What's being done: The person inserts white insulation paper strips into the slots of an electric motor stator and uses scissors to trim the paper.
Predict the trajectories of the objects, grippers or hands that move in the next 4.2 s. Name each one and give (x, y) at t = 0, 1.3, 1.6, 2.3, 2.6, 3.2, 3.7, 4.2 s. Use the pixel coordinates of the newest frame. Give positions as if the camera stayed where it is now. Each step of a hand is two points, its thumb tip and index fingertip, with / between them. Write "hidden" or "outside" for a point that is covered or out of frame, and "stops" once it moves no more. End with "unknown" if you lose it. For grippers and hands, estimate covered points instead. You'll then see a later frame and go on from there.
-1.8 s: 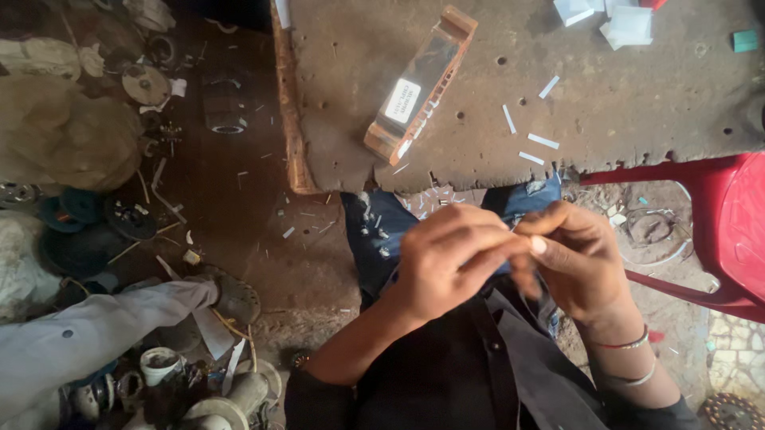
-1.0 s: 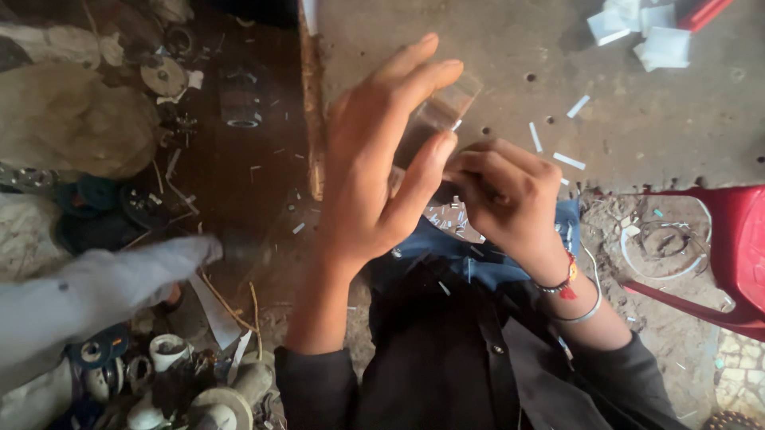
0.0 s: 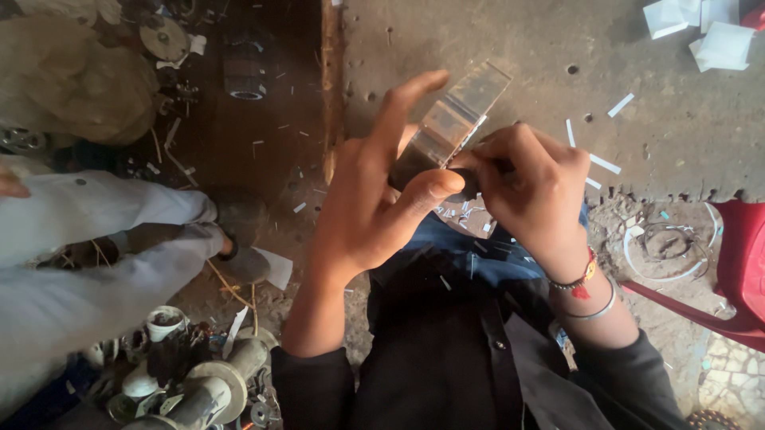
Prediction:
metal motor stator with white labels: (452, 125) (515, 103) stops
large metal scissors: hidden outside outside (622, 258) (612, 259) (608, 252) (609, 259) (604, 255)
white insulation paper piece: hidden (651, 35) (650, 110) (631, 142) (636, 152) (642, 159) (623, 134) (628, 143)
left hand: (452, 184)/(429, 80) (631, 59)/(654, 37) (646, 116)/(677, 93) (615, 135)/(643, 124) (624, 149)/(645, 138) (624, 165)/(647, 142) (610, 126)/(620, 121) (607, 136)/(640, 116)
right hand: (478, 152)/(492, 152) outside (712, 286)/(736, 266) (596, 332)/(548, 295) (578, 324)/(547, 294) (552, 302)/(551, 288) (585, 326)/(542, 283) (585, 323)/(538, 285)

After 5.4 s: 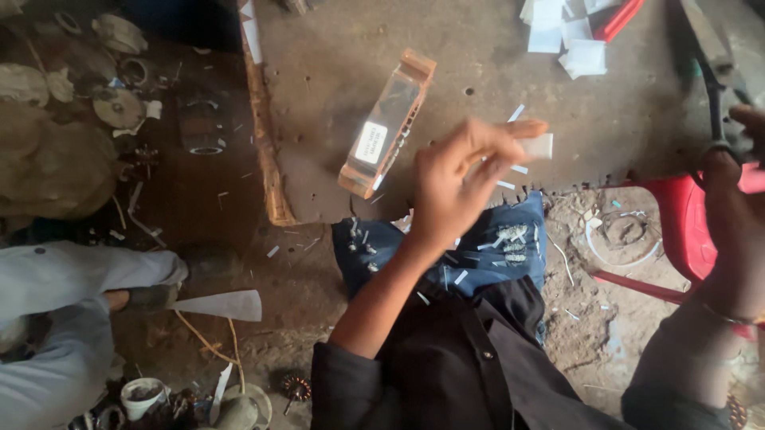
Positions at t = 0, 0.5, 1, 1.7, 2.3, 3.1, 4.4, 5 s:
metal motor stator with white labels: (386, 124) (386, 124) (386, 124) (389, 142) (391, 141) (380, 144) (382, 144) (416, 149)
large metal scissors: (722, 74) (685, 80) stops
white insulation paper piece: (538, 147) (520, 218) (503, 256) (446, 192) (409, 186) hidden hidden hidden
left hand: (519, 154)/(513, 155) (500, 237)/(501, 205) (499, 267)/(497, 248) (379, 172)/(376, 138) (384, 173)/(379, 122) (374, 190)/(375, 124) (376, 189)/(377, 122) (409, 199)/(376, 112)
right hand: (727, 167)/(735, 133) (530, 216)/(534, 208) (512, 255)/(507, 245) (448, 202)/(460, 180) (409, 181)/(426, 175) (423, 165)/(438, 161) (437, 169)/(437, 172) (418, 170)/(426, 156)

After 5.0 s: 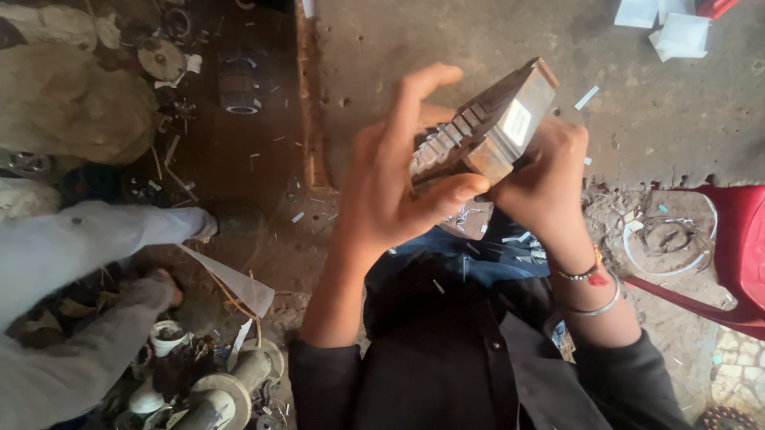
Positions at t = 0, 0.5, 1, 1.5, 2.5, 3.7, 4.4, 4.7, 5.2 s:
metal motor stator with white labels: (490, 129) (487, 119) (493, 186) (488, 183) (481, 91) (481, 111) (473, 104) (477, 111) (476, 104)
left hand: (479, 188)/(444, 80) (444, 176)/(443, 77) (498, 270)/(448, 207) (509, 264)/(453, 200) (508, 101)/(481, 114) (423, 154)/(431, 144) (419, 159)/(420, 146) (424, 158)/(425, 147) (421, 158)/(424, 140)
right hand: (473, 150)/(486, 135) (487, 147)/(488, 154) (523, 152)/(549, 158) (526, 144)/(553, 163) (487, 145)/(502, 139) (463, 170)/(474, 161) (461, 160)/(473, 149) (463, 175)/(467, 150) (458, 170)/(460, 134)

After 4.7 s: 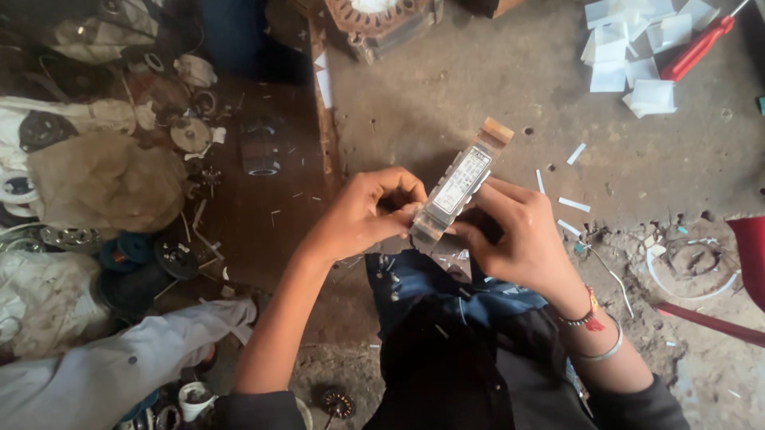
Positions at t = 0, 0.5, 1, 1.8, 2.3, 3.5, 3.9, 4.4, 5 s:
large metal scissors: outside outside outside outside outside outside outside (647, 280) (560, 295)
white insulation paper piece: hidden hidden hidden hidden hidden (521, 253) (549, 212) (548, 196) (554, 194)
left hand: (423, 218)/(423, 208) (420, 218)/(421, 203) (413, 223)/(421, 211) (419, 222)/(421, 212) (417, 218)/(418, 202) (530, 259)/(519, 252) (543, 207)/(558, 191) (551, 197)/(565, 181) (542, 201)/(551, 184)
right hand: (457, 231)/(458, 210) (453, 227)/(451, 198) (452, 231)/(443, 219) (471, 231)/(461, 223) (472, 231)/(461, 219) outside (728, 214)/outside (631, 325)/(586, 318) (560, 363)/(536, 339)

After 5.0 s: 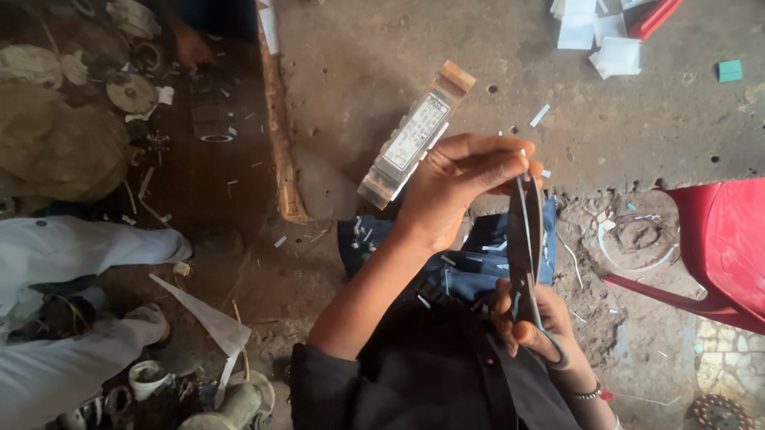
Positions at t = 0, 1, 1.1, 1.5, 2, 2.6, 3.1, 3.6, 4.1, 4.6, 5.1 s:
metal motor stator with white labels: (416, 135) (416, 135) (416, 135) (416, 135) (416, 135) (416, 135) (416, 135) (416, 135) (419, 141) (420, 150) (434, 145)
large metal scissors: (526, 265) (537, 276) (537, 276) (563, 268) (764, 84) outside stops
white insulation paper piece: (524, 160) (536, 181) (536, 181) (533, 187) (560, 209) (515, 274) (457, 178) (435, 171) hidden hidden hidden
left hand: (511, 168)/(520, 150) (521, 189)/(530, 174) (521, 189)/(530, 175) (525, 185)/(541, 168) (550, 234)/(553, 229) (516, 296)/(507, 276) (404, 258)/(381, 221) (345, 190)/(382, 115) (344, 193)/(395, 112) (348, 206)/(392, 120) (361, 202)/(398, 118)
right hand: (524, 333)/(502, 310) (519, 327)/(517, 310) (521, 327)/(517, 309) (549, 314)/(547, 289) (747, 181)/(754, 164) (526, 275)/(526, 270) (470, 189)/(476, 180) (445, 163)/(449, 159) (449, 152)/(453, 138) (460, 164)/(456, 146) (461, 163)/(444, 137)

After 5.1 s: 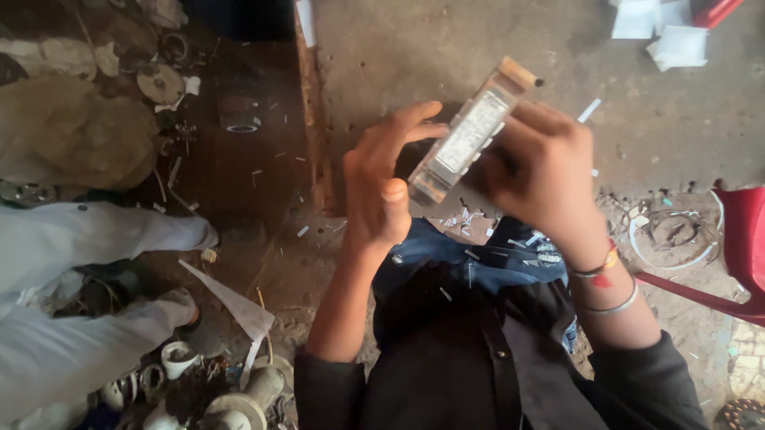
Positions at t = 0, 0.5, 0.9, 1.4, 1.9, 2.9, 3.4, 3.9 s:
large metal scissors: outside outside outside (694, 262) (593, 282) (635, 291) (604, 283) (600, 294)
white insulation paper piece: hidden hidden outside (609, 124) (593, 172) (592, 163) (605, 176) (603, 201)
left hand: (390, 190)/(427, 104) (594, 200)/(624, 158) (616, 36)/outside (611, 108)/(625, 103) (585, 170)/(601, 153) (593, 156)/(594, 132) (586, 175)/(607, 156) (590, 200)/(609, 184)
right hand: (491, 153)/(474, 125) (764, 151)/outside outside (635, 305)/(600, 282) (571, 343)/(534, 306) (581, 339)/(563, 301) (590, 343)/(545, 308) (587, 347)/(548, 319)

